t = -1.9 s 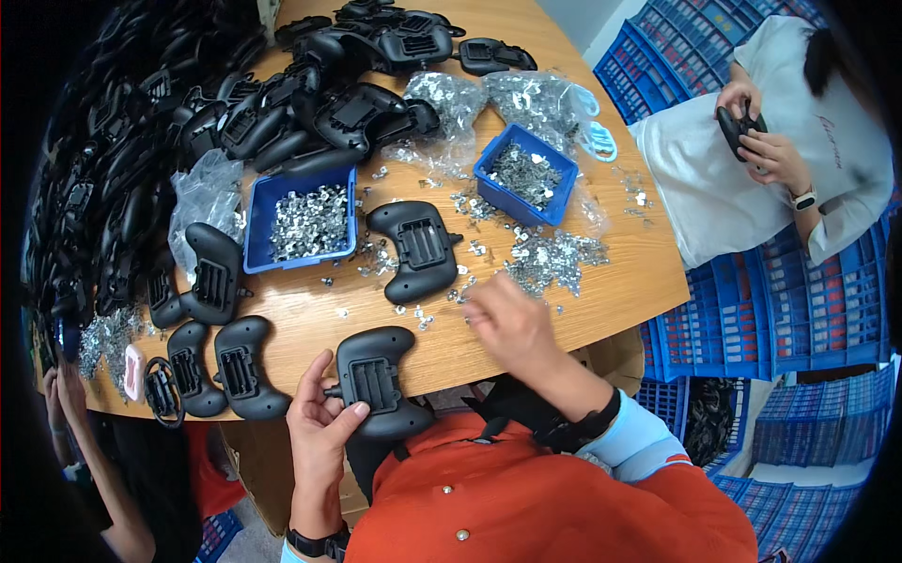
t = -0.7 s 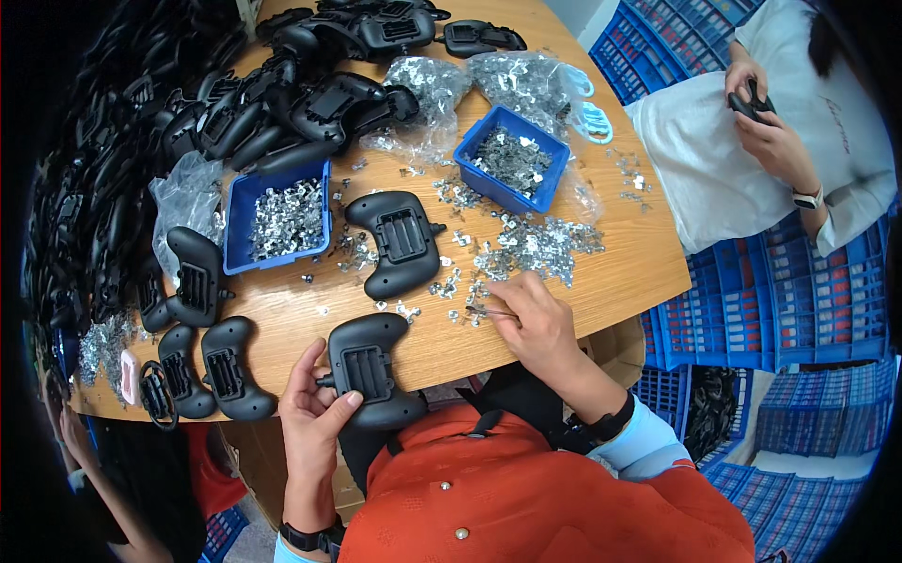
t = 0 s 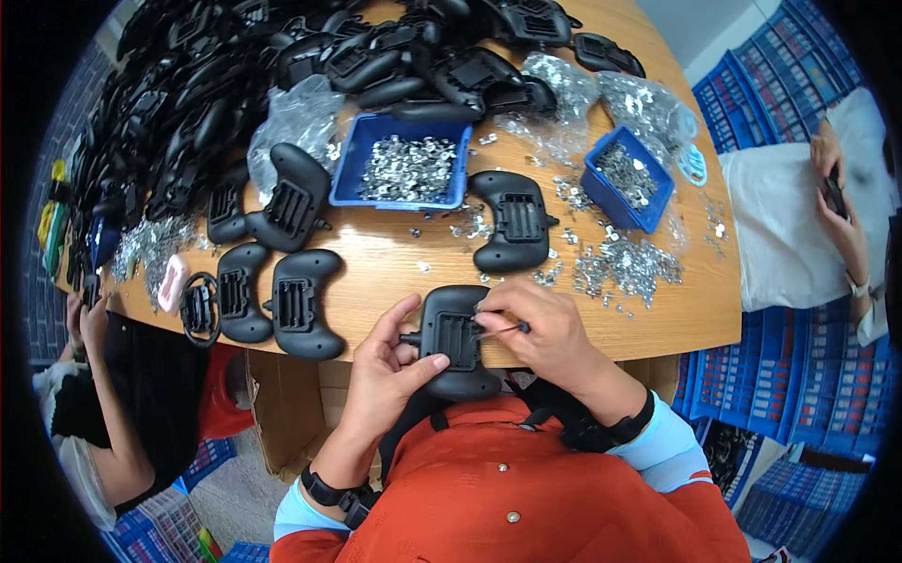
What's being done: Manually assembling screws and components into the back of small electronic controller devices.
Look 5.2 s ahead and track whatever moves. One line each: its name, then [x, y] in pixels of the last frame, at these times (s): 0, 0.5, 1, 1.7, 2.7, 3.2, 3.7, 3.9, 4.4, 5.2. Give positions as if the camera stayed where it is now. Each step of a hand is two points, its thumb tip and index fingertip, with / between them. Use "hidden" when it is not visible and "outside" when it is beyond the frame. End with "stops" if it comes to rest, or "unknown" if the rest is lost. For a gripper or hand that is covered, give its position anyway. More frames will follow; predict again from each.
black game controller shell: [455, 341] [454, 341] [455, 342] [454, 342] [456, 341] [456, 340] [441, 343] [421, 344] [430, 351] [437, 348]
small screwdriver: [510, 328] [477, 344] [466, 348] [488, 331] [482, 329] [470, 336] [599, 306] [627, 328] [582, 350] [554, 387]
left hand: [444, 359]/[415, 298] [446, 361]/[423, 296] [449, 361]/[424, 296] [448, 359]/[422, 296] [447, 354]/[419, 293] [447, 354]/[418, 293] [422, 357]/[410, 295] [412, 339]/[392, 287] [425, 342]/[407, 297] [432, 337]/[412, 294]
right hand: [487, 314]/[495, 305] [462, 320]/[467, 314] [466, 330]/[462, 316] [476, 323]/[471, 315] [468, 317]/[466, 311] [481, 326]/[469, 311] [583, 304]/[588, 290] [621, 321]/[624, 314] [591, 344]/[595, 328] [568, 370]/[572, 364]

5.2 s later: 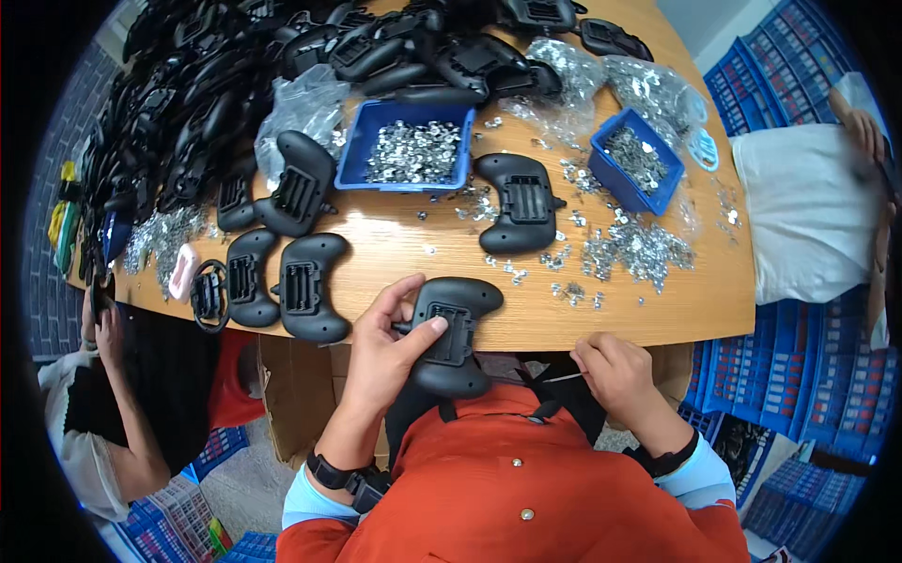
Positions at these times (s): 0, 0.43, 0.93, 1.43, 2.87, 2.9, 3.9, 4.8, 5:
black game controller shell: [448, 334] [470, 336] [451, 338] [453, 339] [450, 338] [449, 338] [458, 338] stops
small screwdriver: [567, 376] [584, 328] [602, 268] [581, 262] [597, 305] [591, 305] [492, 328] [501, 313] [504, 316]
left hand: [443, 322]/[423, 279] [469, 327]/[450, 283] [446, 332]/[428, 284] [448, 332]/[428, 283] [445, 331]/[424, 283] [445, 331]/[423, 283] [447, 335]/[434, 284] stops
right hand: [580, 358]/[584, 352] [569, 339]/[567, 335] [593, 259]/[594, 252] [574, 261]/[572, 255] [594, 300]/[599, 289] [587, 301]/[591, 289] [480, 323]/[479, 310] [481, 326]/[487, 309] [483, 328]/[489, 313]

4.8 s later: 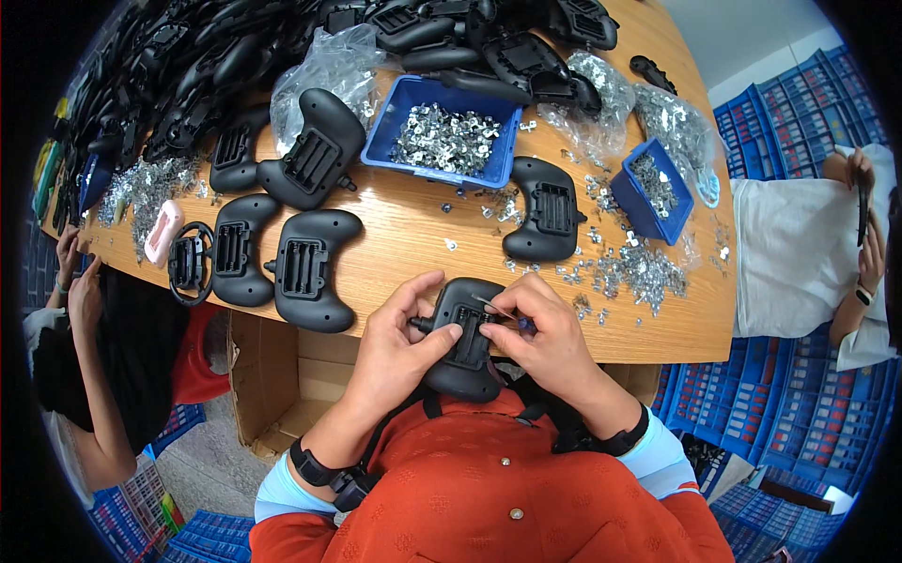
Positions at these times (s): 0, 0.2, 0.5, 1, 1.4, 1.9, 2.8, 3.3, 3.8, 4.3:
black game controller shell: [465, 338] [466, 337] [466, 336] [463, 333] [472, 335] [459, 344] [463, 343] [464, 340] [464, 343] [400, 335]
small screwdriver: [512, 317] [514, 319] [522, 320] [539, 315] [535, 289] [531, 297] [540, 299] [541, 302] [541, 305] [515, 328]
left hand: [454, 332]/[441, 276] [456, 331]/[440, 275] [456, 330]/[442, 276] [448, 327]/[436, 272] [457, 330]/[448, 274] [467, 330]/[446, 283] [470, 332]/[449, 282] [470, 330]/[449, 280] [472, 333]/[448, 283] [400, 297]/[427, 285]
right hand: [490, 327]/[499, 311] [491, 329]/[499, 315] [493, 331]/[498, 315] [510, 315]/[523, 289] [510, 310]/[504, 298] [506, 327]/[500, 336] [502, 327]/[499, 339] [502, 329]/[501, 344] [501, 329]/[502, 352] [478, 331]/[478, 287]

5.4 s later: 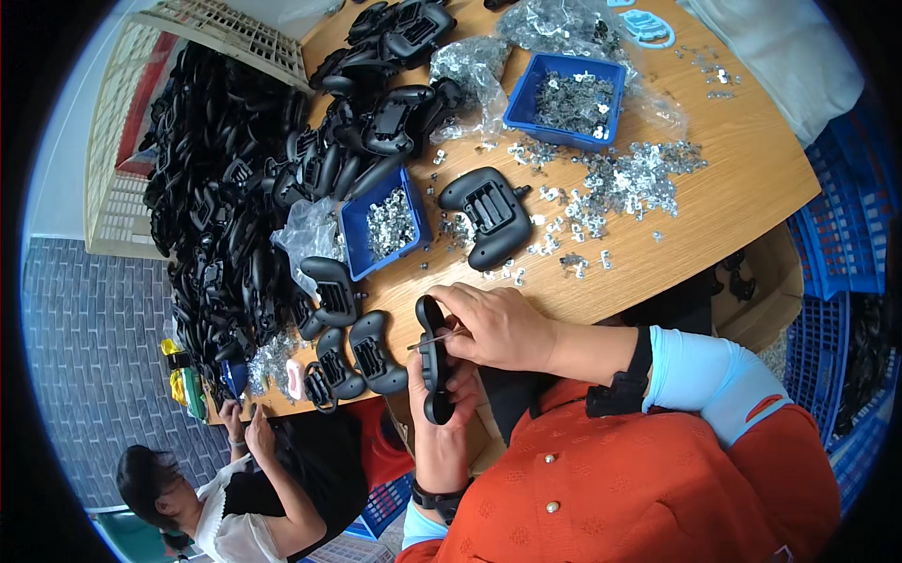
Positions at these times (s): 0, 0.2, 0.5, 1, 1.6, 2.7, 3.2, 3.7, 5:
black game controller shell: [433, 359] [433, 361] [446, 364] [441, 362] [453, 353] [450, 356] [456, 348] [499, 332] [468, 320]
small screwdriver: [434, 339] [442, 339] [450, 334] [458, 341] [470, 327] [472, 321] [513, 319] hidden [563, 285]
left hand: [412, 348]/[444, 335] [411, 349]/[443, 335] [424, 345]/[461, 357] [420, 346]/[458, 328] [427, 339]/[467, 330] [434, 334]/[463, 342] [437, 339]/[449, 329] [469, 352]/[457, 312] [463, 351]/[425, 313]
right hand: [449, 339]/[431, 287] [454, 339]/[432, 289] [455, 323]/[433, 285] [462, 332]/[442, 286] [473, 330]/[452, 281] [471, 336]/[447, 288] [503, 296]/[491, 262] [571, 223]/[567, 217] [550, 305]/[548, 296]

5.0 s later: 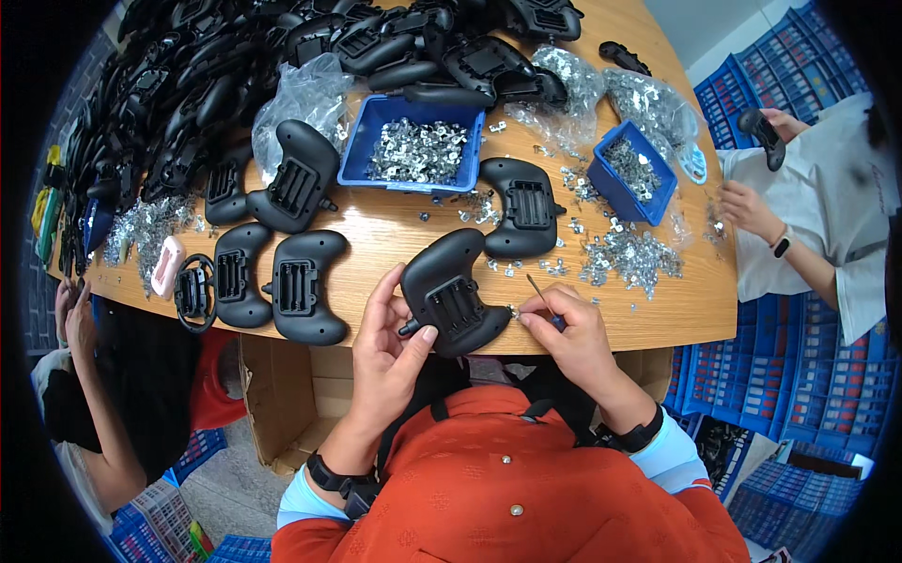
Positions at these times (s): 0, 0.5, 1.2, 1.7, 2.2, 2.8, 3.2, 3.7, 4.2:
small screwdriver: [550, 308] [529, 318] [528, 311] [563, 318] [604, 319] [616, 302] [554, 271] [513, 290] [506, 292]
right hand: [528, 320]/[528, 311] [525, 319]/[526, 314] [522, 315]/[525, 305] [550, 313]/[550, 302] [590, 314]/[592, 302] [600, 299]/[607, 285] [557, 279]/[563, 273] [531, 297]/[538, 292] [528, 304]/[534, 298]

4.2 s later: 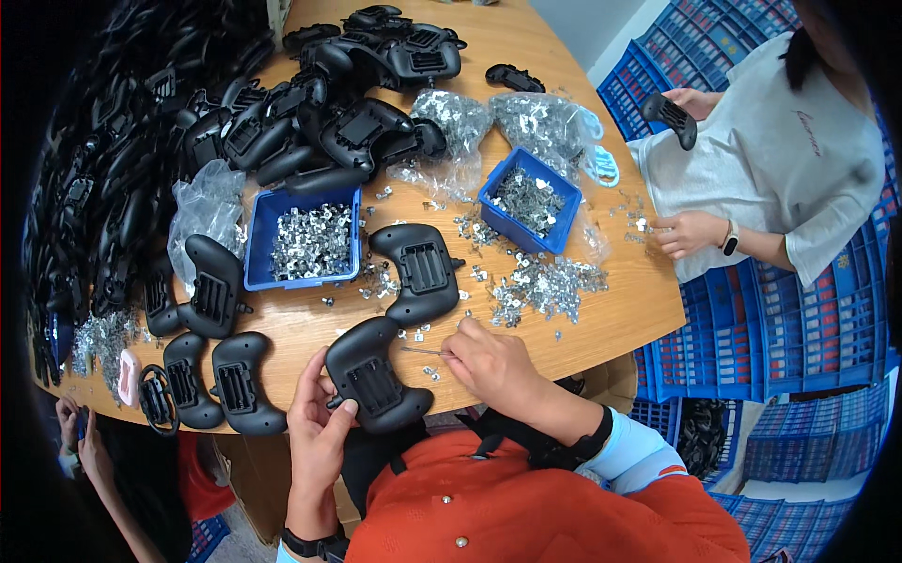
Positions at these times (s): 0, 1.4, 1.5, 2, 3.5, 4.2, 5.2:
small screwdriver: [426, 352] hidden hidden [595, 295] [548, 358] [446, 399] [471, 352]
right hand: [450, 358]/[454, 352] [531, 321]/[533, 303] [571, 300]/[574, 287] [586, 291]/[592, 286] [552, 360]/[547, 350] [455, 390]/[445, 372] [481, 355]/[474, 339]

